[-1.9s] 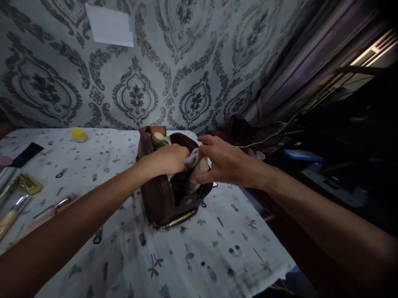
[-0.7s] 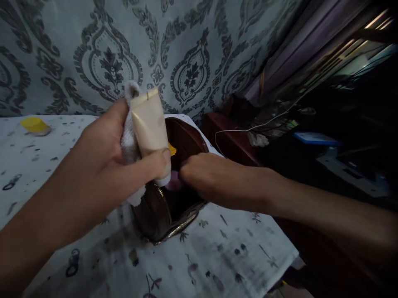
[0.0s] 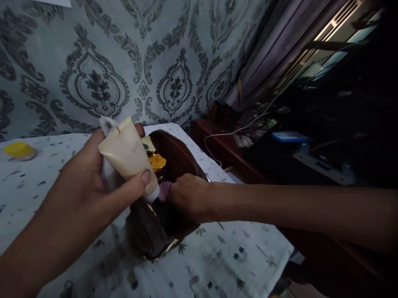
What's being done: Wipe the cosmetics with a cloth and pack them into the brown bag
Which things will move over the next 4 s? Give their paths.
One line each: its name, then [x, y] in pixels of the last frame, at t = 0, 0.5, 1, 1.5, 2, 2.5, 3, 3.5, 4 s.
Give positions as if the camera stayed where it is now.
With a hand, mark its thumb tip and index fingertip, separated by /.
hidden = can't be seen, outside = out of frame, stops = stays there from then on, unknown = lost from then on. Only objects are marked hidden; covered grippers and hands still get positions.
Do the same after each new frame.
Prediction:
white cloth: [110, 164] [96, 171] [88, 188] [90, 191] [84, 190] [88, 178] [134, 155] [171, 184] hidden
cream squeeze tube with white cap: [129, 158] [119, 159] [112, 162] [115, 167] [103, 163] [113, 162] [155, 160] [198, 189] [188, 192]
jar with blue lid: hidden hidden hidden hidden [156, 202] [162, 199] [170, 195] stops
amber jar with black lid: hidden [167, 161] [161, 160] [155, 159] stops
left hand: [153, 167]/[142, 135] [144, 168]/[136, 129] [139, 173]/[130, 141] [138, 180]/[116, 168] [133, 173]/[123, 137] [140, 173]/[128, 136] [169, 180]/[148, 148] [177, 204]/[170, 193] [173, 297]/[183, 278]
right hand: [182, 211]/[175, 204] [168, 175]/[164, 161] [151, 165]/[145, 160] [142, 199]/[134, 191] [164, 208]/[145, 187] [174, 187]/[156, 171] unknown

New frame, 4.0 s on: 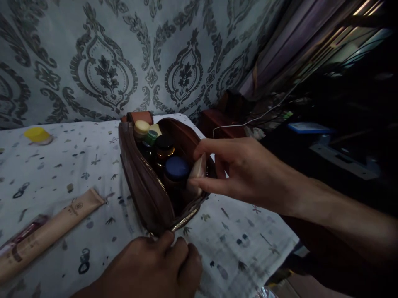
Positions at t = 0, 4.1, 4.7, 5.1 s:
cream squeeze tube with white cap: [197, 175] hidden [184, 178] [184, 178]
pink squeeze tube: hidden outside [57, 291] outside
left hand: [180, 268]/[189, 254] outside outside outside
right hand: [190, 178]/[195, 169] [152, 210]/[165, 194] [32, 290]/[64, 255] outside/[70, 262]

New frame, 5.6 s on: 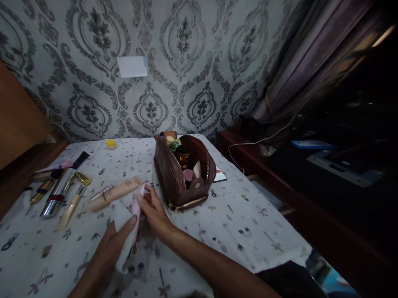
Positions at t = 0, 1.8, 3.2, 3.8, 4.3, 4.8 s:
white cloth: hidden hidden [160, 198] [166, 211] [174, 221] [185, 227]
pink squeeze tube: [137, 207] [118, 217] [198, 170] [184, 200] [196, 210] [197, 200]
right hand: [138, 196]/[138, 187] [117, 225]/[115, 227] [214, 159]/[210, 157] [191, 203]/[180, 191] [209, 205]/[195, 199] [208, 213]/[203, 187]

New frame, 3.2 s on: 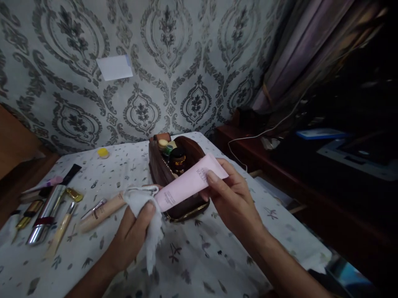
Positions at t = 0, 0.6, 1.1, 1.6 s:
white cloth: [149, 219] [157, 233] [167, 246] [181, 251]
pink squeeze tube: [190, 182] [176, 220] [191, 233] [193, 217]
left hand: [151, 199]/[152, 196] [175, 245]/[174, 233] [178, 228]/[175, 229] [199, 244]/[188, 232]
right hand: [206, 171]/[202, 167] [181, 230]/[167, 215] [204, 232]/[187, 224] [205, 237]/[199, 200]

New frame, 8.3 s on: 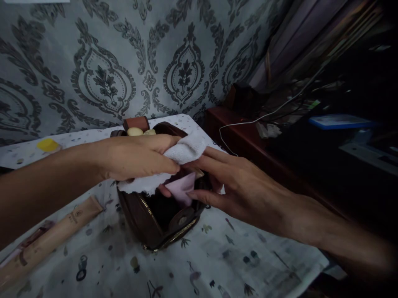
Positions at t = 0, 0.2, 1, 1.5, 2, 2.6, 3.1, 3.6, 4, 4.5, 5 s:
white cloth: [177, 157] [179, 158] [186, 164] [183, 173] [156, 183] [155, 193] [154, 194] [165, 188] [176, 182] [165, 137] [173, 135]
cream squeeze tube with white cap: hidden hidden [165, 190] [170, 200] [177, 213] stops
pink squeeze tube: [182, 188] [187, 193] [190, 193] [188, 197] [194, 198] [200, 200] [199, 198] [201, 198] [201, 198] hidden hidden
right hand: [190, 188]/[181, 175] [189, 195]/[178, 187] [195, 198]/[181, 195] [191, 202]/[182, 176] [194, 218]/[179, 213] [194, 214]/[178, 204] [194, 220]/[175, 210] [195, 219]/[179, 215] [195, 220]/[178, 213] [195, 222]/[176, 213] [198, 218]/[178, 212]

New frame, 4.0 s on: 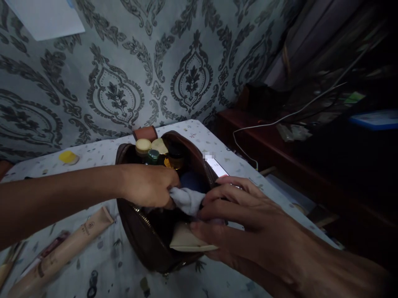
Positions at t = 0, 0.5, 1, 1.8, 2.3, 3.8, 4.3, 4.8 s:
white cloth: [186, 199] [172, 149] [181, 146] [168, 155] [166, 151] [162, 161] [183, 194] hidden
left hand: [169, 208]/[167, 210] [159, 159]/[162, 161] [181, 160]/[172, 150] [168, 170]/[161, 160] [170, 167]/[161, 156] [154, 166]/[157, 159] [166, 193]/[167, 190] unknown
right hand: [208, 250]/[189, 239] [209, 252]/[186, 238] [212, 250]/[188, 238] [213, 249]/[194, 248] [219, 250]/[191, 237] [213, 250]/[191, 239] [211, 251]/[191, 236] [211, 244]/[193, 229]

